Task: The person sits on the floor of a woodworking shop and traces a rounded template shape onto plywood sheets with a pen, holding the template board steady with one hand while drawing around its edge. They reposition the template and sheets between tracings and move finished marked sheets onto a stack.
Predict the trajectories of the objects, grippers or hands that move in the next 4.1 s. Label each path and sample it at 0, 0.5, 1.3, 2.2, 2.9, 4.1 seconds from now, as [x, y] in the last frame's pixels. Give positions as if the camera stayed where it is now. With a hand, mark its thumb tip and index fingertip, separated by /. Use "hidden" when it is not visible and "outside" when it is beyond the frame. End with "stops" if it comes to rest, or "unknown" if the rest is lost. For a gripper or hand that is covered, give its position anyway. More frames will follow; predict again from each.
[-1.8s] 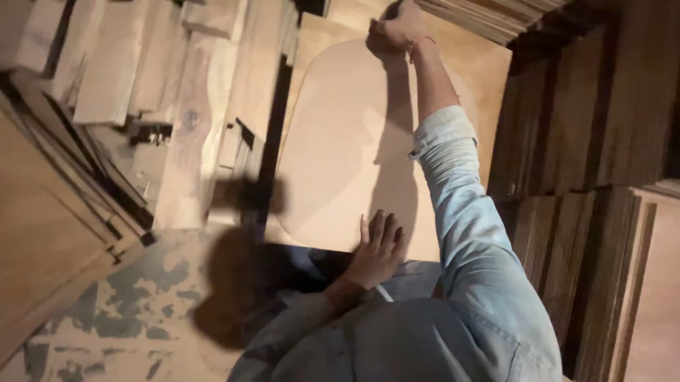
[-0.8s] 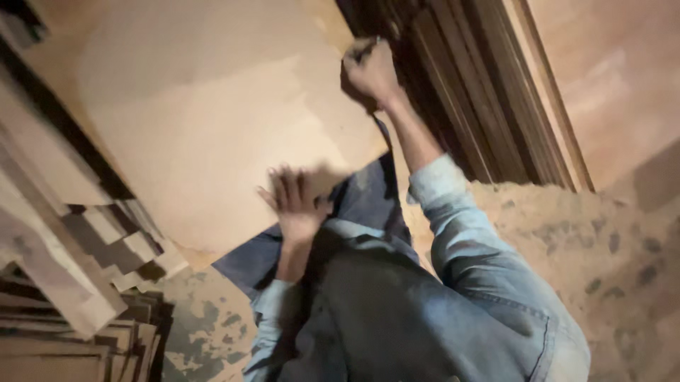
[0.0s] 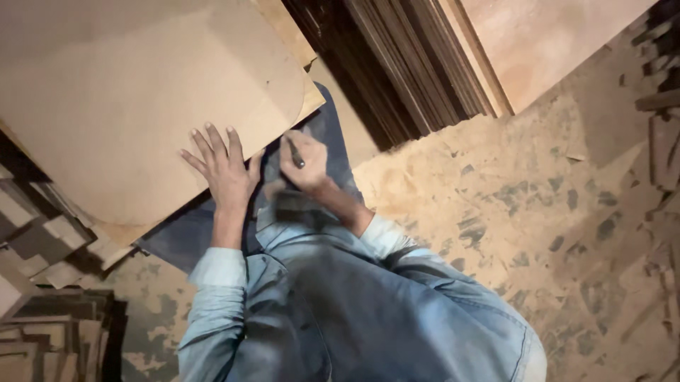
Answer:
rounded template board: [143, 90] [127, 71] [98, 51] [508, 47] [479, 104] hidden
dark pen: [295, 153] [295, 91] [285, 162] [453, 181] [368, 173] [75, 181]
plywood sheet: [149, 95] [149, 95] [149, 95] [149, 95] [149, 95] outside
left hand: [260, 153]/[230, 126] [139, 183]/[88, 192] [82, 227]/outside [339, 77]/[353, 46] [198, 168]/[214, 157] outside
right hand: [282, 141]/[281, 138] [281, 91]/[293, 66] [267, 179]/[271, 135] [464, 171]/[483, 149] [367, 175]/[370, 146] [47, 237]/[29, 219]

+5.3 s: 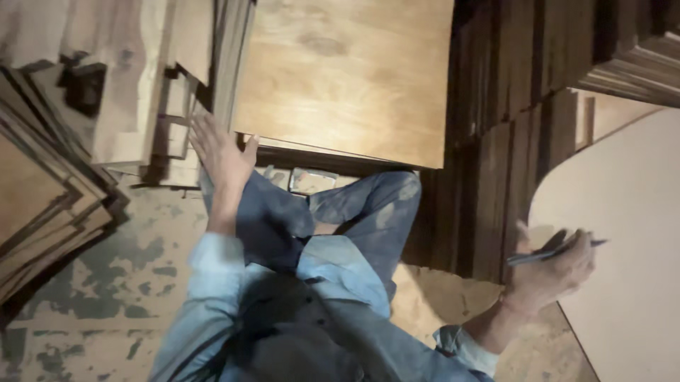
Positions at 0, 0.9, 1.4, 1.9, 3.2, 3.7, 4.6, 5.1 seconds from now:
rounded template board: [622, 233] [534, 238] [345, 143] [327, 116] [346, 124] [352, 127] [330, 158] [327, 129]
dark pen: [552, 251] [423, 342] [301, 250] [274, 217] [426, 209] [428, 214] [424, 221] [426, 211]
plywood sheet: [345, 74] [346, 87] [313, 110] [329, 114] [342, 127] [337, 128] [343, 150] [375, 123]
left hand: [254, 140]/[205, 114] [272, 155]/[273, 153] [211, 189]/[220, 178] [223, 185]/[210, 170] [301, 213]/[281, 170] [302, 210]/[285, 169] [290, 209]/[276, 182] [278, 216]/[268, 181]
right hand: [522, 221]/[576, 230] [437, 311]/[438, 297] [299, 238]/[291, 224] [269, 222]/[268, 196] [399, 222]/[440, 181] [401, 220]/[441, 179] [396, 222]/[429, 192] [412, 228]/[434, 195]

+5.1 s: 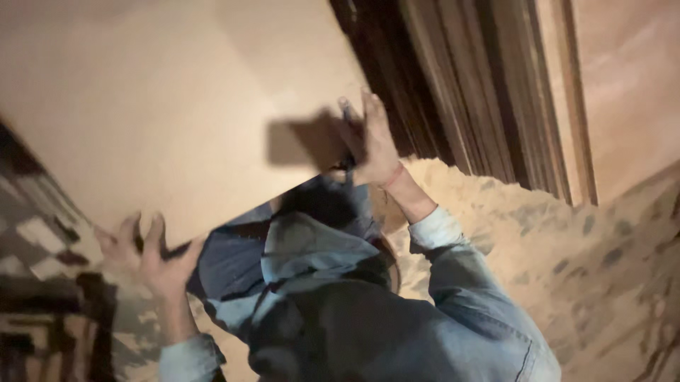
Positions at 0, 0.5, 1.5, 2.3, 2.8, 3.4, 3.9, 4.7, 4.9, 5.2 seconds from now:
rounded template board: [181, 95] [194, 85] [204, 150] [211, 156] [200, 108] [185, 70] [176, 84] [172, 62] [176, 50] [162, 65]
dark pen: [348, 138] [349, 152] [347, 147] [352, 163] [313, 199] [169, 226] [198, 222] [121, 225] [59, 185] outside
plywood sheet: [181, 95] [185, 89] [209, 141] [226, 136] [169, 76] stops
left hand: [205, 234]/[159, 216] [195, 242]/[153, 227] [206, 230]/[160, 216] [216, 226]/[166, 210] [284, 177]/[269, 152] [281, 141]/[256, 118] [272, 147]/[244, 128] [283, 163]/[260, 131] [288, 167]/[269, 148] [268, 176]/[250, 152]
right hand: [339, 175]/[351, 106] [323, 172]/[335, 112] [319, 169]/[335, 122] [324, 173]/[337, 125] [288, 192]/[277, 170] [155, 227]/[142, 221] [179, 219]/[166, 204] [116, 231]/[105, 230] [62, 201]/[57, 198] outside

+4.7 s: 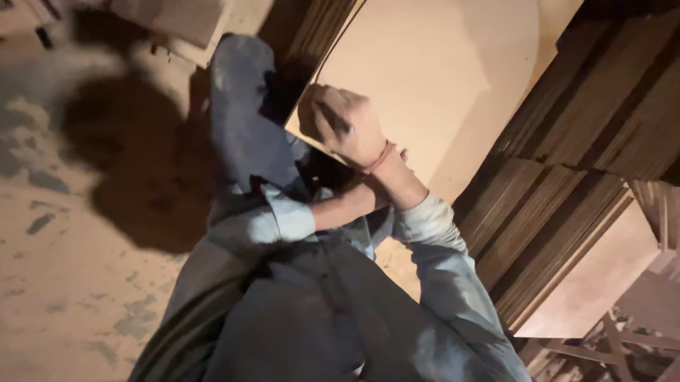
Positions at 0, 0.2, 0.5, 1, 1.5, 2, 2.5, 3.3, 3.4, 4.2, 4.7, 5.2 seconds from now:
rounded template board: [430, 80] [431, 68] [442, 62] [470, 60] [472, 72] [483, 106] [475, 134] [467, 136] [464, 133] [499, 179] [491, 183] [538, 325]
dark pen: [333, 117] [352, 55] outside outside [559, 23] [523, 119] [451, 214] [396, 231] [405, 237] [385, 218] [378, 257] hidden
left hand: [402, 186]/[409, 156] [384, 184]/[390, 164] [384, 181]/[397, 161] [385, 172]/[395, 157] [376, 173]/[389, 160] [363, 171]/[381, 160] [356, 169]/[378, 161] [350, 172]/[374, 156] [341, 178]/[359, 149] [331, 138]/[343, 116] [279, 121]/[284, 104] [466, 240]/[472, 234]
right hand: [318, 112]/[315, 103] [333, 59]/[332, 54] outside outside [554, 5]/[550, 9] [517, 107]/[514, 108] [444, 202]/[442, 202] [399, 216]/[398, 213] [416, 220]/[421, 216] [378, 211]/[406, 196] [370, 252]/[390, 251] [449, 338]/[457, 335]

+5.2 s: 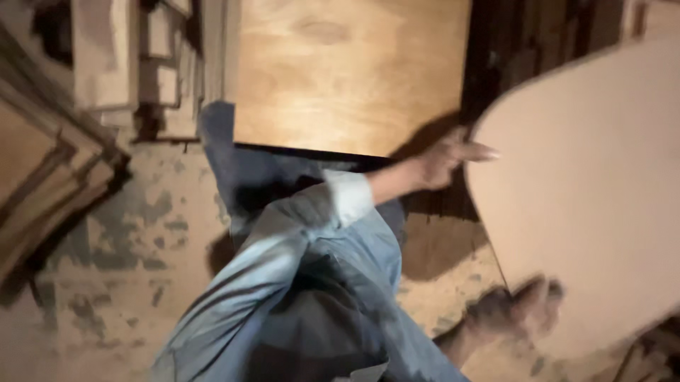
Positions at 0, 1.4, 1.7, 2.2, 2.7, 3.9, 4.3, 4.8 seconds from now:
rounded template board: [595, 196] hidden hidden hidden [638, 209] [539, 181] [356, 133] [333, 31]
dark pen: hidden [396, 140] [186, 79] [274, 187] [477, 168] [457, 294] [372, 216] [349, 141]
plywood sheet: [351, 69] [200, 39] outside outside [23, 150] stops
plywood sheet: hidden outside outside outside outside [358, 19] [336, 54] [340, 27]
left hand: [487, 159]/[499, 152] [185, 204]/[163, 177] outside outside [51, 160]/outside [292, 99]/[280, 99] [244, 129]/[253, 126] [280, 163]/[240, 119]
right hand: [522, 281]/[543, 277] [367, 124]/[363, 125] [142, 101]/[127, 74] [246, 161]/[244, 141] [477, 139]/[504, 125] [475, 262]/[480, 252] [366, 221]/[360, 204] [345, 142]/[336, 125]

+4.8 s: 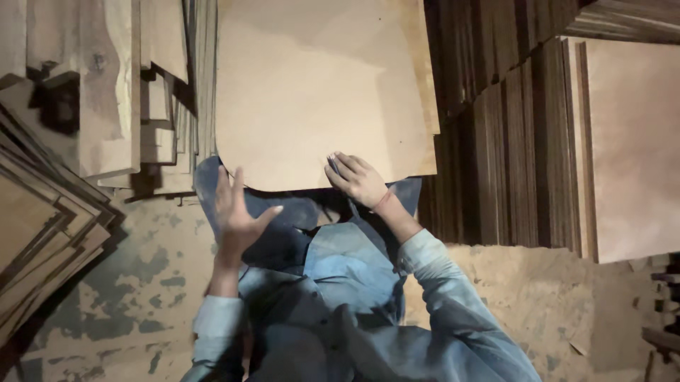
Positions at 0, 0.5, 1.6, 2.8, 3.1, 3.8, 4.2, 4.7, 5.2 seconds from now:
rounded template board: [319, 85] [332, 84] [357, 77] [361, 67] [362, 66] [366, 66] [362, 66] [344, 78] [343, 89]
dark pen: [342, 180] [414, 170] [421, 171] [424, 168] [421, 170] [422, 163] [420, 161] [416, 171] [419, 167]
plywood sheet: [324, 80] [333, 83] [352, 79] [359, 66] [360, 64] [364, 65] [361, 64] [341, 78] [341, 88]
left hand: [277, 208]/[235, 170] [279, 197]/[246, 148] [283, 165]/[245, 125] [282, 194]/[262, 157] [283, 192]/[265, 161] [279, 191]/[261, 164] [280, 190]/[263, 163] [284, 190]/[268, 161] [289, 186]/[274, 157]
right hand: [338, 182]/[328, 167] [385, 186]/[416, 139] [393, 186]/[426, 148] [406, 177]/[431, 137] [401, 177]/[426, 137] [403, 180]/[423, 144] [401, 178]/[421, 144] [396, 185]/[413, 149] [394, 175]/[420, 140]

